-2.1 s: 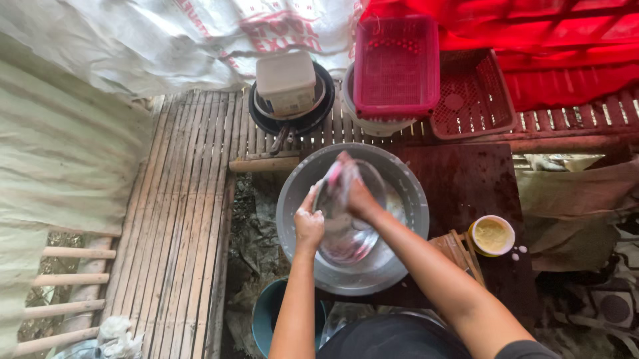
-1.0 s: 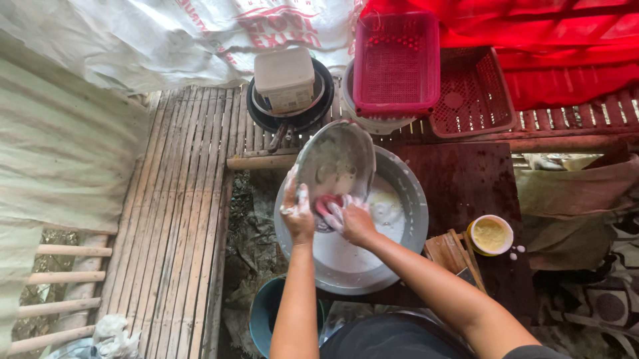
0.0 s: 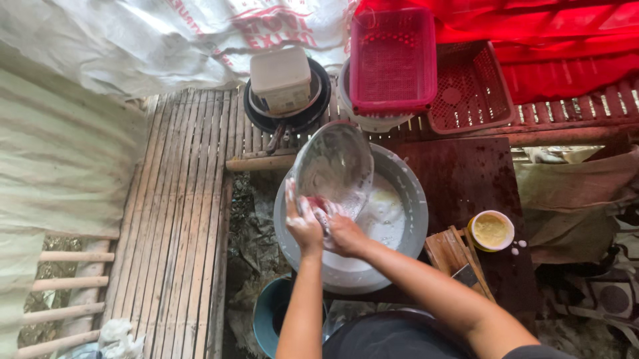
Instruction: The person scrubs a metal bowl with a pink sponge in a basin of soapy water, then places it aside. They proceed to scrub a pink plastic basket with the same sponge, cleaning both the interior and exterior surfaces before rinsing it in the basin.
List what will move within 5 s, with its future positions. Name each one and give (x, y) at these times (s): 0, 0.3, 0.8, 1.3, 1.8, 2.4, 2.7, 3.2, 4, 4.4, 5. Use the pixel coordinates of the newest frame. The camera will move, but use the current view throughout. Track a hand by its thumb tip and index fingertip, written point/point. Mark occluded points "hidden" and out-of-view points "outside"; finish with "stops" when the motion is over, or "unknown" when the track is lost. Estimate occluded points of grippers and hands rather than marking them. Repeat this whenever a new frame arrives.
round metal bowl: (334, 175) (338, 171) (343, 173) (333, 202) (330, 195) (339, 177) (344, 174) (339, 177) (341, 184) (333, 183) (332, 178)
pink sponge: (318, 204) (325, 207) (328, 211) (367, 218) (357, 221) (322, 211) (342, 198) (330, 206) (348, 202) (315, 212) (323, 216)
left hand: (301, 198)/(289, 180) (303, 187)/(295, 170) (309, 187)/(306, 168) (315, 204)/(299, 197) (322, 223)/(327, 232) (316, 209)/(300, 195) (312, 203)/(300, 186) (321, 202)/(302, 179) (310, 191)/(304, 170) (318, 211)/(299, 196) (304, 199)/(294, 183)
right hand: (316, 238)/(312, 209) (326, 224)/(322, 208) (329, 224)/(329, 210) (371, 224)/(372, 218) (361, 237)/(361, 233) (329, 227)/(329, 215) (349, 219)/(343, 202) (333, 225)/(326, 206) (356, 222)/(349, 207) (324, 237)/(318, 212) (338, 240)/(327, 214)

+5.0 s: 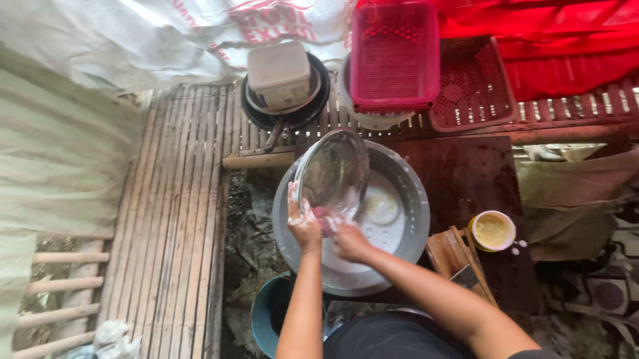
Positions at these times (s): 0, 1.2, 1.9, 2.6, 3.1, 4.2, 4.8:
round metal bowl: (332, 178) (329, 175) (340, 196) (352, 179) (337, 178) (349, 169) (330, 171)
pink sponge: (323, 216) (313, 214) (374, 205) (335, 211) (362, 181) (332, 202) (320, 211)
left hand: (304, 200)/(294, 184) (295, 206)/(290, 198) (333, 225)/(310, 208) (322, 202)/(311, 176) (307, 200)/(299, 170) (322, 188)/(305, 167) (292, 189)/(282, 172)
right hand: (337, 241)/(327, 215) (326, 239)/(309, 221) (368, 229)/(370, 228) (330, 231)/(326, 211) (368, 187)/(364, 181) (341, 222)/(338, 205) (326, 224)/(329, 217)

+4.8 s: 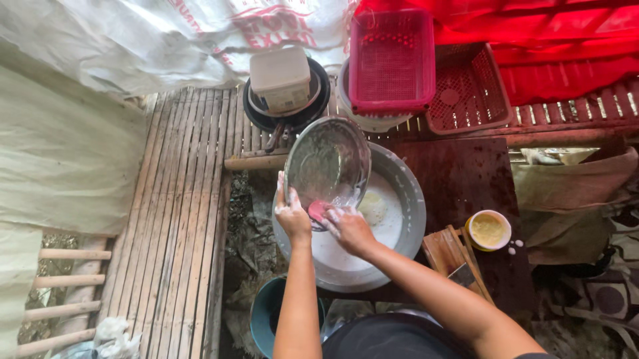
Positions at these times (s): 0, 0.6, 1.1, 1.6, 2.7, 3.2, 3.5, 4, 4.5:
round metal bowl: (327, 170) (335, 183) (350, 194) (356, 190) (352, 194) (340, 188) (332, 192) (340, 196) (347, 199)
pink sponge: (318, 210) (356, 187) (348, 168) (325, 199) (350, 172) (322, 220) (310, 224) (337, 181) (342, 183)
left hand: (290, 188)/(280, 171) (296, 195)/(289, 185) (311, 201)/(309, 191) (311, 197)/(314, 192) (312, 201)/(311, 193) (306, 185)/(299, 171) (294, 208)/(296, 201) (296, 202)/(295, 194) (304, 198)/(304, 189)
right hand: (325, 223)/(327, 216) (350, 201)/(358, 190) (345, 187)/(343, 171) (332, 216)/(327, 203) (346, 194)/(347, 180) (340, 238)/(325, 218) (325, 250)/(315, 225) (338, 192)/(342, 177) (347, 200)/(337, 184)

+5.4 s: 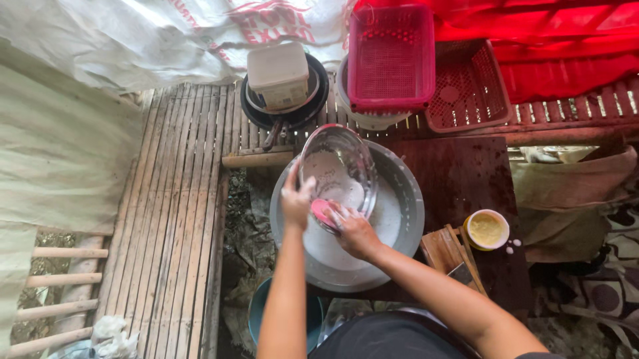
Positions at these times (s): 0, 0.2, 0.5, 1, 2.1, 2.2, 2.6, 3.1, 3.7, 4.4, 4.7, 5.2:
round metal bowl: (337, 176) (336, 181) (331, 182) (351, 196) (341, 180) (340, 181) (337, 194) (333, 189) (353, 190) (369, 205) (358, 201) (349, 191)
pink sponge: (323, 209) (316, 208) (340, 181) (337, 167) (325, 213) (322, 204) (338, 198) (330, 214) (322, 199) (332, 174) (347, 176) (364, 170)
left hand: (309, 182)/(299, 162) (314, 205)/(295, 186) (291, 194)/(289, 184) (306, 198)/(305, 189) (311, 189)/(296, 169) (324, 205)/(302, 184) (294, 201)/(295, 190) (288, 197)/(289, 185) (307, 194)/(307, 183) (328, 212)/(323, 188) (316, 200)/(314, 187) (310, 198)/(303, 186)
right hand: (336, 234)/(326, 211) (325, 239)/(319, 215) (345, 200)/(342, 181) (344, 187)/(335, 165) (345, 234)/(327, 210) (333, 230)/(328, 204) (343, 212)/(339, 190) (337, 218)/(325, 212) (328, 218)/(320, 200) (330, 196)/(331, 172) (347, 192)/(342, 171) (358, 188)/(363, 168)

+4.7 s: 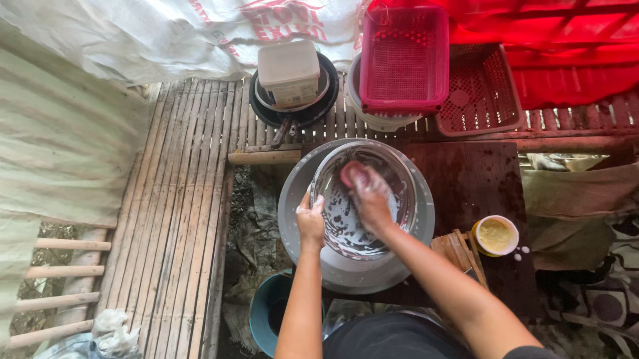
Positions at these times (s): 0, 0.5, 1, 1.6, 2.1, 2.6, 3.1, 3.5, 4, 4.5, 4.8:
round metal bowl: (363, 199) (355, 189) (368, 195) (341, 177) (341, 182) (351, 174) (356, 174) (352, 182) (356, 181) (348, 185) (338, 177)
pink sponge: (352, 175) (370, 169) (356, 165) (335, 214) (335, 219) (335, 213) (336, 206) (355, 155) (338, 165) (353, 157) (332, 212)
left hand: (321, 198)/(319, 185) (315, 195)/(309, 183) (328, 198)/(322, 184) (314, 182)/(308, 165) (311, 180)/(304, 164) (340, 197)/(319, 177) (322, 181)/(316, 165) (314, 191)/(305, 178) (315, 189)/(310, 176) (309, 190)/(302, 177) (307, 173)/(300, 157)
right hand: (352, 190)/(348, 169) (363, 186)/(369, 166) (348, 180)/(358, 161) (330, 224)/(334, 207) (340, 257)/(342, 214) (330, 218)/(326, 204) (333, 226)/(327, 203) (352, 177)/(350, 156) (337, 181)/(330, 166) (358, 181)/(349, 166) (333, 251)/(327, 211)

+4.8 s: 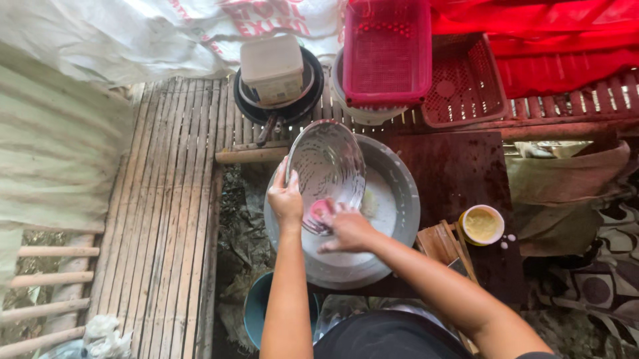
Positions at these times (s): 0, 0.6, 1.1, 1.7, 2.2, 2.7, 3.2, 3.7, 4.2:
round metal bowl: (326, 176) (322, 183) (350, 192) (349, 192) (349, 192) (347, 192) (352, 198) (322, 198) (329, 205)
pink sponge: (321, 210) (324, 214) (329, 172) (322, 172) (326, 178) (345, 170) (322, 188) (357, 197) (382, 203)
left hand: (294, 172)/(286, 156) (288, 194)/(280, 177) (313, 195)/(306, 180) (308, 194)/(303, 184) (310, 194)/(305, 183) (307, 194)/(300, 181) (314, 196)/(309, 183) (304, 202)/(296, 182) (324, 238)/(306, 226)
right hand: (323, 249)/(317, 210) (325, 233)/(318, 223) (327, 189)/(326, 171) (325, 188)/(323, 170) (323, 196)/(320, 180) (336, 181)/(342, 166) (325, 199)/(324, 183) (360, 206)/(361, 197) (372, 211)/(384, 199)

